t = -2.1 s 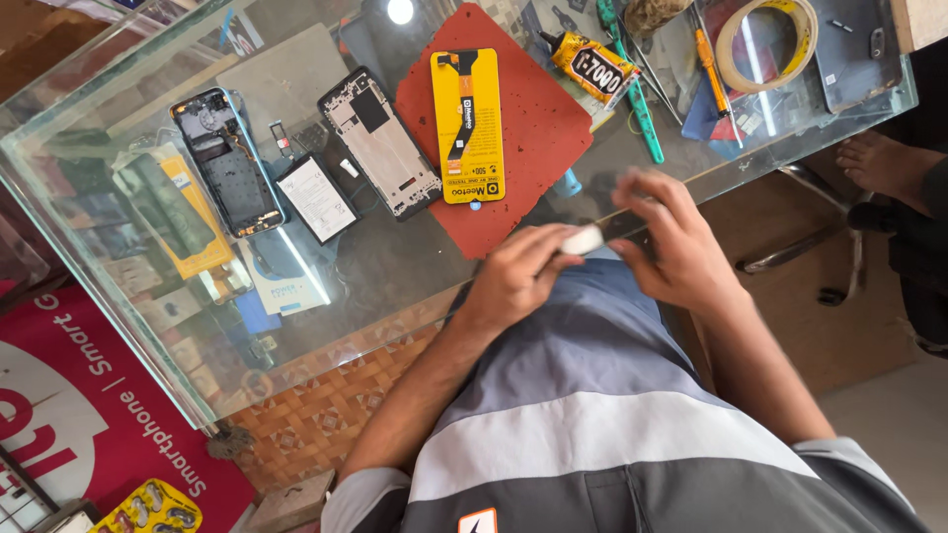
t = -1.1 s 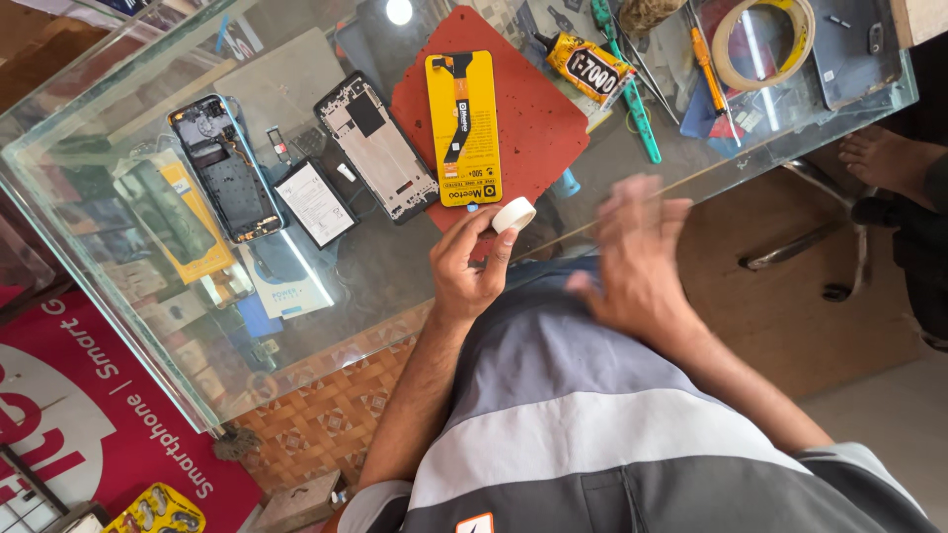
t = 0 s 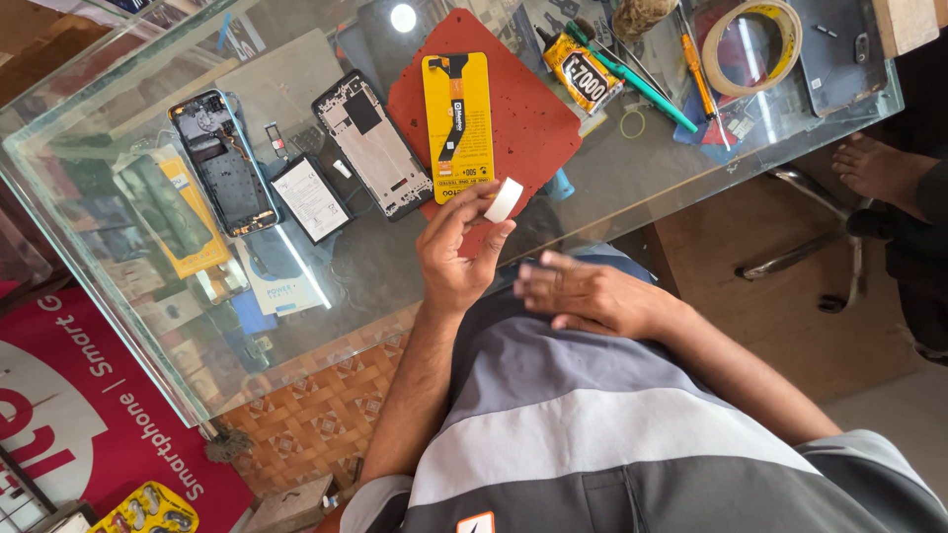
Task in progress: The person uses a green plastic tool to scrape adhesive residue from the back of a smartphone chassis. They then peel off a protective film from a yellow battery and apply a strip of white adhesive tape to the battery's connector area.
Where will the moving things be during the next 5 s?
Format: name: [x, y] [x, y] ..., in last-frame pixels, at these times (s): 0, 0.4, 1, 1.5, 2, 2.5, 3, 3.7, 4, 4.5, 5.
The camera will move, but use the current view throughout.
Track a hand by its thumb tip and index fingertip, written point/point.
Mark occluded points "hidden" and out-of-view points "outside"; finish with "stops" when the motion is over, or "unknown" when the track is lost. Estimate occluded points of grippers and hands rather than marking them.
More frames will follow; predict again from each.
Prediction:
small white tape roll: [504, 200] [532, 245] [572, 306] [575, 294] [578, 296] [573, 291] [564, 276] [576, 269] [578, 271] [574, 256] [582, 242]
left hand: [512, 222]/[497, 202] [551, 277]/[524, 246] [572, 341]/[556, 294] [602, 341]/[568, 298] [606, 347]/[573, 302] [594, 341]/[564, 290] [589, 328]/[556, 278] [592, 309]/[563, 264] [578, 280]/[575, 255] [580, 282]/[562, 260] [594, 251]/[595, 223]
right hand: [554, 329]/[533, 296] [598, 281]/[606, 260] [580, 305]/[582, 274] [608, 294]/[600, 276] [611, 301]/[603, 281] [610, 291]/[603, 269] [594, 278]/[615, 267] [595, 262]/[614, 254] [603, 253]/[613, 252] [608, 257]/[607, 235] [643, 201]/[654, 204]

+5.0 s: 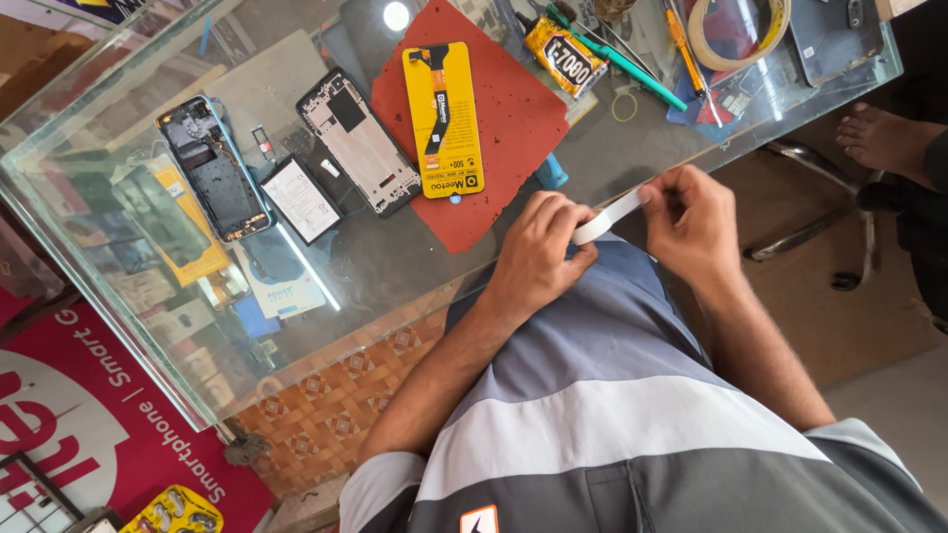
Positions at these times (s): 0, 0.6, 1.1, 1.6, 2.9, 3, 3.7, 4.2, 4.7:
small white tape roll: [578, 234] [602, 209] [604, 212] [608, 214] [596, 217] [596, 217] [595, 218] [601, 216] [598, 205]
strip of white tape: [613, 213] [629, 186] [630, 188] [632, 192] [633, 184] [633, 184] [626, 189] [639, 184] [636, 177]
left hand: [591, 242]/[589, 214] [594, 223]/[616, 190] [597, 222]/[622, 190] [597, 230]/[621, 188] [583, 233]/[613, 191] [582, 233]/[612, 189] [582, 231]/[608, 195] [590, 228]/[612, 195] [586, 220]/[606, 185]
right hand: [640, 190]/[652, 193] [650, 172]/[675, 175] [660, 213]/[645, 168] [666, 222]/[643, 166] [657, 223]/[641, 169] [663, 218]/[656, 159] [657, 213]/[650, 157] outside/[897, 19] outside/[877, 1]

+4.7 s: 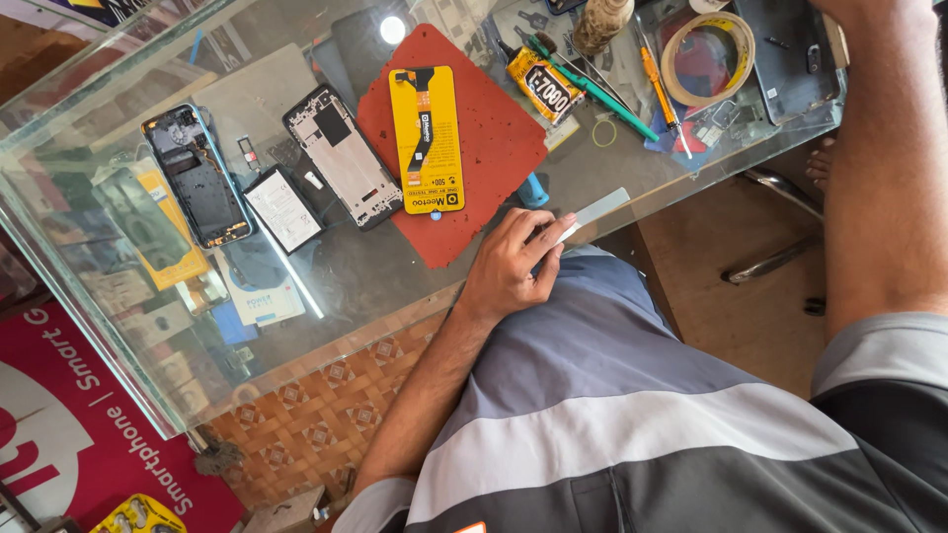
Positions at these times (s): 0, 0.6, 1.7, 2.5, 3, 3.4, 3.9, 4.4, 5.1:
small white tape roll: [567, 231] [553, 233] [546, 240] [532, 235] [499, 248] [506, 244] [517, 243] [618, 197] [722, 69]
strip of white tape: [603, 206] [579, 198] [580, 204] [593, 214] stops
left hand: [557, 245]/[574, 213] [547, 246]/[567, 213] [542, 250]/[562, 221] [530, 247]/[537, 221] [535, 242]/[505, 245] [544, 239]/[516, 239] [553, 240]/[533, 243] [550, 232]/[562, 194] [456, 178]/[437, 168]
right hand: [826, 39]/[833, 44] [622, 203]/[623, 193] [573, 232]/[581, 235] [650, 169]/[643, 136] [636, 210]/[631, 197] [651, 224]/[645, 208] [648, 252]/[679, 247] [623, 226]/[638, 204] [729, 271]/[745, 215]

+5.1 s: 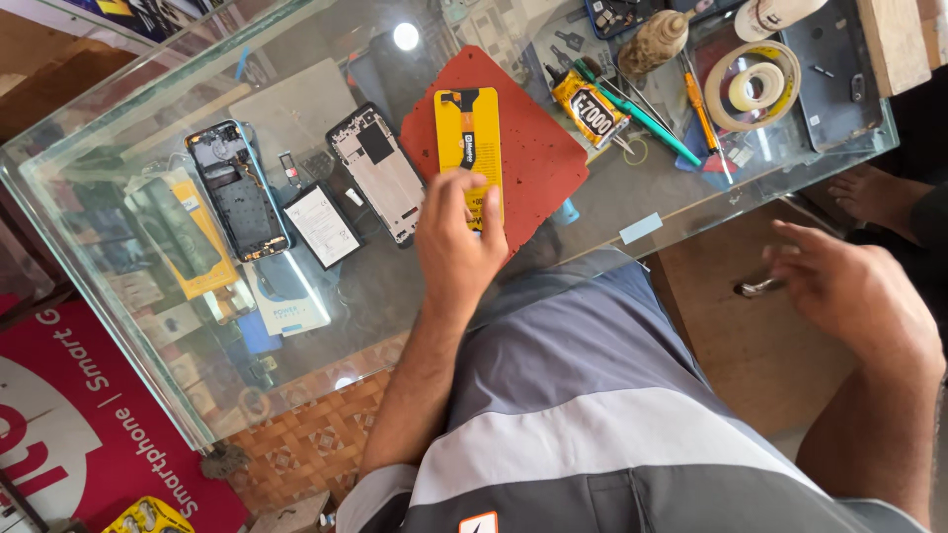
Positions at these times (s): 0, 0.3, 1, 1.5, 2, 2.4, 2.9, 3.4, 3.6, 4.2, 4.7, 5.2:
yellow phone panel with flex cable: [470, 154] [476, 159] [485, 166] [499, 186] [512, 204] [529, 241] [545, 286] [538, 293] [537, 296] [534, 300] [533, 296] [539, 292]
strip of white tape: [640, 228] [640, 228] [640, 228] [652, 225] [649, 230] [663, 220] [533, 200] [524, 210] [520, 211] [506, 231] [509, 224] [499, 221]
left hand: [499, 189]/[481, 178] [502, 135]/[418, 85] [510, 137]/[444, 83] [529, 158]/[464, 102] [518, 168]/[486, 123] [525, 198]/[528, 170] [541, 222]/[572, 191] [545, 204]/[555, 206] [543, 207]/[552, 210] [541, 216]/[547, 215] [540, 217]/[540, 211] [526, 220]/[549, 213]
right hand: [763, 283]/[779, 228] [707, 268]/[718, 233] [662, 245]/[667, 219] [667, 246]/[671, 212] [669, 236]/[671, 225] [698, 223]/[704, 215] [615, 224]/[596, 201] [612, 225]/[592, 216] [614, 218]/[600, 215] [585, 241]/[573, 217] [569, 238]/[577, 213] [584, 222]/[588, 215]

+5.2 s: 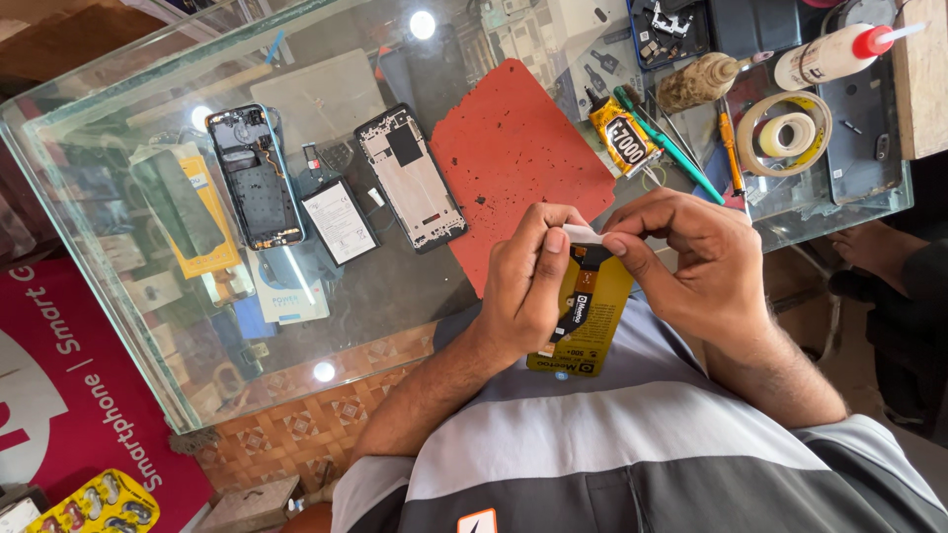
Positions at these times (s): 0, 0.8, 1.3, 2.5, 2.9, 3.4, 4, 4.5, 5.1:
left hand: [561, 233]/[581, 229] [569, 233]/[572, 229] [565, 232]/[571, 227] [563, 235]/[562, 230] [558, 235]/[561, 232] [556, 235]/[561, 234] [567, 248]/[575, 227] [582, 242]/[580, 235] [571, 245]/[567, 228]
right hand: [614, 242]/[619, 236] [639, 248]/[630, 233] [625, 235]/[633, 235] [627, 240]/[634, 236] [624, 242]/[634, 238] [620, 244]/[632, 239] [627, 243]/[637, 240] [641, 247]/[628, 221] [617, 244]/[617, 231]

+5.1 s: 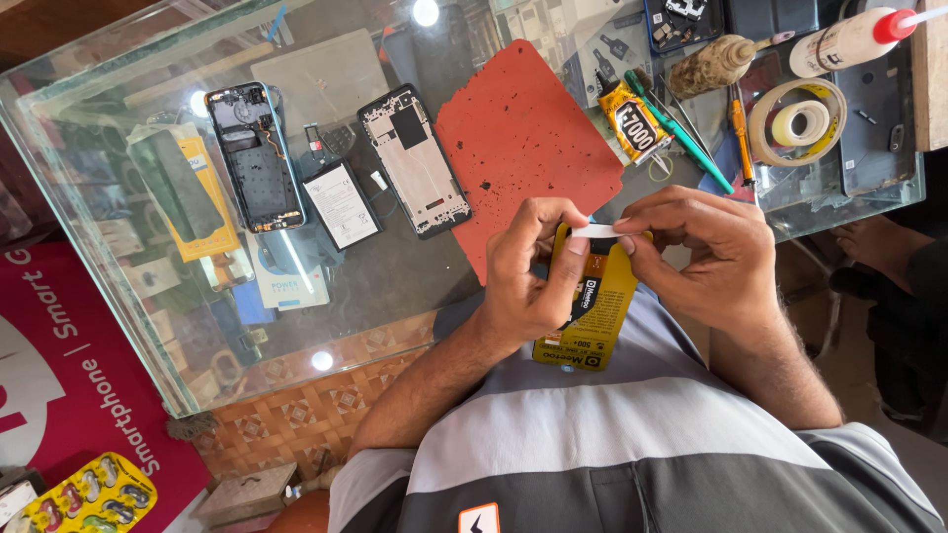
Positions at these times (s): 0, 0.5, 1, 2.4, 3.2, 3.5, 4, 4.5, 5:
yellow phone panel with flex cable: [590, 299] [587, 306] [584, 308] [603, 271] [607, 274] [605, 281] [605, 277] [598, 255] [563, 240]
strip of white tape: [595, 231] [594, 241] [614, 246] [607, 266] [613, 269] [604, 281] [607, 274] [603, 250] [577, 217]
left hand: [580, 236]/[577, 219] [567, 239]/[601, 224] [596, 240]/[603, 238] [609, 282]/[607, 256] [595, 283]/[599, 257] [591, 284]/[602, 257] [589, 280]/[601, 252] [592, 264]/[586, 243] [564, 245]/[542, 214]
right hand: [627, 237]/[628, 224] [630, 245]/[630, 245] [635, 269]/[623, 257] [637, 269]/[654, 253] [652, 274]/[653, 259] [623, 266]/[634, 269] [620, 272]/[619, 273] [636, 247]/[638, 236] [606, 220]/[602, 219]

